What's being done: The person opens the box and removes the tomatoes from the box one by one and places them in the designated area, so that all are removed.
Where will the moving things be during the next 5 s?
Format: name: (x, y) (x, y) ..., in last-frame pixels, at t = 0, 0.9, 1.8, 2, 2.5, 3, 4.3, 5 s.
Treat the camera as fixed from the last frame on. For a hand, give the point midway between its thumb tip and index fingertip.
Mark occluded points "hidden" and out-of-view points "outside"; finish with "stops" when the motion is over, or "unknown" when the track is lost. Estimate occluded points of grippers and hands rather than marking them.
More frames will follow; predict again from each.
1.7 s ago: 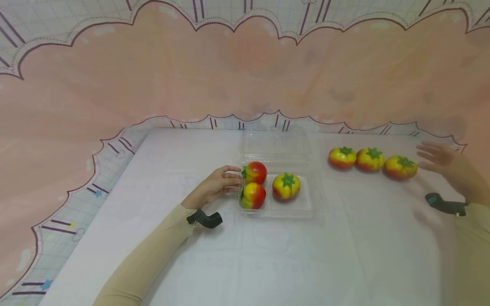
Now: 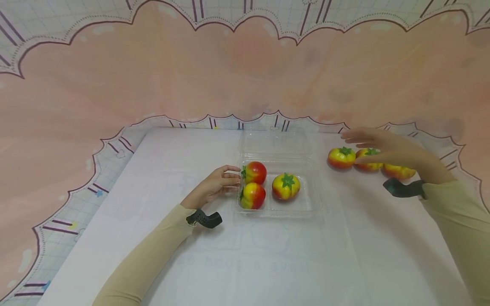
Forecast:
right hand: (343, 149) (308, 164) (290, 170) (288, 172) (284, 177) (283, 180) (279, 182) (276, 187)

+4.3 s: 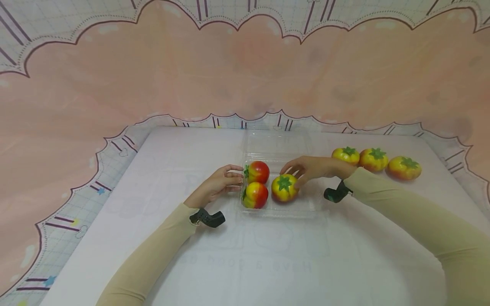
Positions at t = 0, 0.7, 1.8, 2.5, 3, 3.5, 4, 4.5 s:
yellow-red toy tomato: (285, 188) (282, 192) (282, 196) (282, 196) (283, 195) (286, 192) (290, 182) (294, 170)
right hand: (282, 182) (279, 186) (277, 193) (277, 193) (278, 192) (281, 187) (285, 178) (291, 166)

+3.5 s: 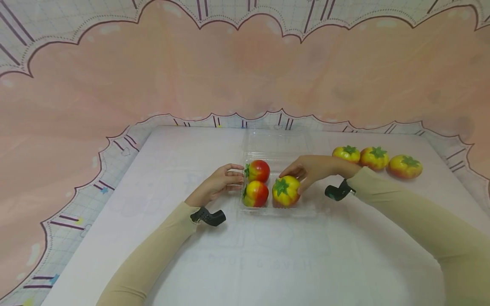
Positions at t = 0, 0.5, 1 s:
yellow-red toy tomato: (286, 191) (290, 181) (294, 169)
right hand: (281, 186) (285, 176) (292, 165)

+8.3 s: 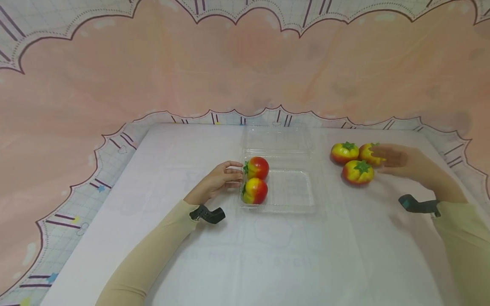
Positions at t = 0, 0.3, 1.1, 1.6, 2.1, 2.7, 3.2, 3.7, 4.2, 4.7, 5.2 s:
right hand: (366, 158) (360, 155) (318, 161) (292, 168) (273, 175) (258, 183) (252, 186) (251, 188) stops

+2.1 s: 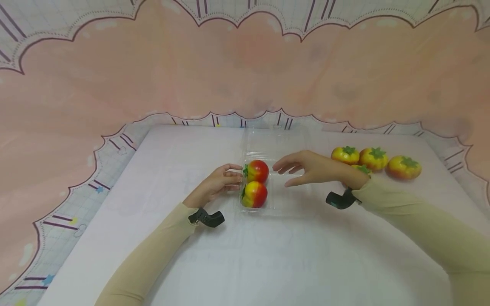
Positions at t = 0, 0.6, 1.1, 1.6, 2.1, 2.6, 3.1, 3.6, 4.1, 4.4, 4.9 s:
yellow-red toy tomato: (254, 195) (254, 195) (254, 195) (254, 196) (255, 195) (257, 195) (256, 195) (261, 195) (269, 196) stops
right hand: (273, 178) (258, 186) (252, 189) (251, 191) (252, 192) (255, 192) (252, 193) (257, 193) (266, 192) stops

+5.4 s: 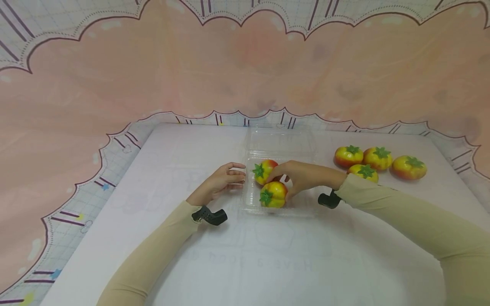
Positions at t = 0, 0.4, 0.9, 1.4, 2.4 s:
yellow-red toy tomato: (273, 195) (277, 194) (283, 194) (289, 189) (302, 178)
right hand: (268, 193) (272, 193) (278, 192) (285, 187) (298, 176)

